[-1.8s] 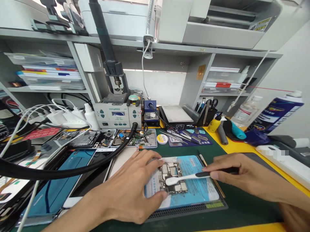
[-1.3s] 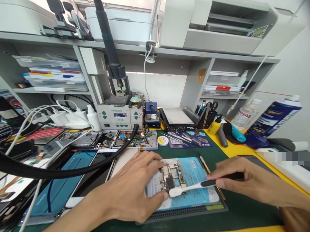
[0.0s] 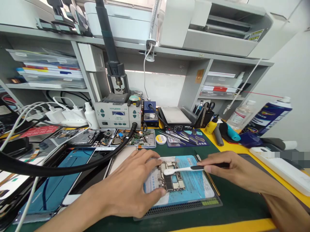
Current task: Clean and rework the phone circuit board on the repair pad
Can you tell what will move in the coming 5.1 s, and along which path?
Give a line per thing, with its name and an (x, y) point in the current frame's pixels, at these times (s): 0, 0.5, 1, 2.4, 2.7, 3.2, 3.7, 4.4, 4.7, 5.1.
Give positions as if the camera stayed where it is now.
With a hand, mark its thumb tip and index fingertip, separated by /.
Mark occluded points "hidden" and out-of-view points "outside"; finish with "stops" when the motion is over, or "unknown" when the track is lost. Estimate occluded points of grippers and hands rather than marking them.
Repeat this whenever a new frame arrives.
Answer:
white toothbrush with black grip: (195, 168) (195, 166) (191, 170) (193, 164) (195, 169) (198, 175) (197, 169) (196, 165) (200, 158) (196, 160)
phone circuit board: (171, 176) (167, 171) stops
left hand: (163, 190)/(163, 164) (162, 187)/(159, 162) (157, 186)/(159, 160) (158, 187)/(159, 160) (161, 186)/(159, 164) (161, 186)/(158, 164) (161, 184)/(159, 162) (161, 186)/(159, 161) stops
right hand: (205, 170)/(197, 168) (202, 169)/(193, 167) (198, 170)/(190, 170) (201, 165)/(192, 163) (204, 170)/(197, 170) (204, 172)/(197, 173) (205, 169)/(198, 168) (214, 162)/(205, 160) (216, 151)/(211, 151) (206, 152)/(200, 154)

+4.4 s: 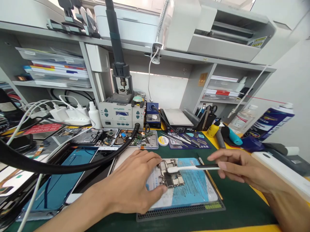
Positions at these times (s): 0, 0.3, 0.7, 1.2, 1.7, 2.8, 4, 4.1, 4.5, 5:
white toothbrush with black grip: (200, 168) (204, 160) (199, 162) (200, 169) (198, 166) (201, 171) (197, 161) (202, 172) (198, 162) (200, 169)
right hand: (218, 165)/(208, 163) (220, 154)/(215, 154) (210, 155)/(203, 157) (208, 160)/(204, 163) (209, 161)/(204, 163) (210, 162)/(205, 166) (207, 156)/(203, 160) (209, 159)/(205, 164) (207, 155)/(202, 158) (210, 159)/(205, 161)

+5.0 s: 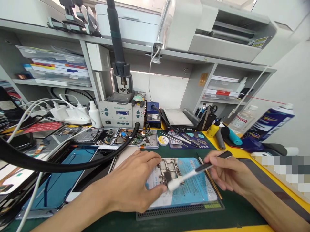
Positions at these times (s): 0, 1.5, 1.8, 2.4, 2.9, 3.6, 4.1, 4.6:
white toothbrush with black grip: (200, 169) (199, 167) (197, 166) (197, 160) (197, 167) (198, 164) (202, 165) (198, 160)
right hand: (210, 159)/(205, 161) (207, 154)/(207, 158) (205, 155)/(207, 159) (204, 152)/(207, 155) (203, 153)/(207, 158) (206, 153)/(208, 159) (212, 164)/(208, 166) (203, 156)/(219, 169)

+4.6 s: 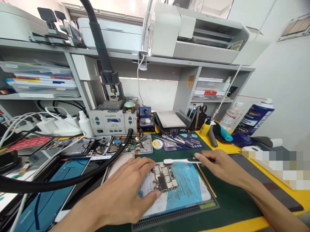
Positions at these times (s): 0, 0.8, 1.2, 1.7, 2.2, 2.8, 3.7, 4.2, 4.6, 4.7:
white toothbrush with black grip: (191, 161) (197, 165) (192, 159) (193, 162) (195, 172) (190, 161) (195, 170) (193, 164) (194, 164) (194, 160)
right hand: (196, 157)/(212, 168) (197, 156)/(213, 168) (196, 154)/(211, 166) (196, 155)/(211, 167) (196, 159)/(213, 172) (195, 157)/(212, 168) (195, 160)/(211, 173) (195, 157)/(209, 167) (195, 156)/(207, 165) (196, 154)/(207, 164)

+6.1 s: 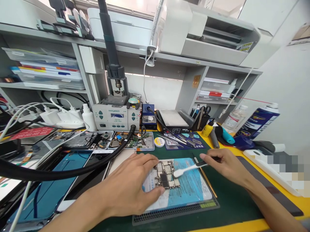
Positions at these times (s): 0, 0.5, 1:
white toothbrush with black grip: (198, 165) (196, 157) (196, 159)
right hand: (199, 154)/(216, 166) (199, 151)/(209, 163) (203, 153)/(206, 164)

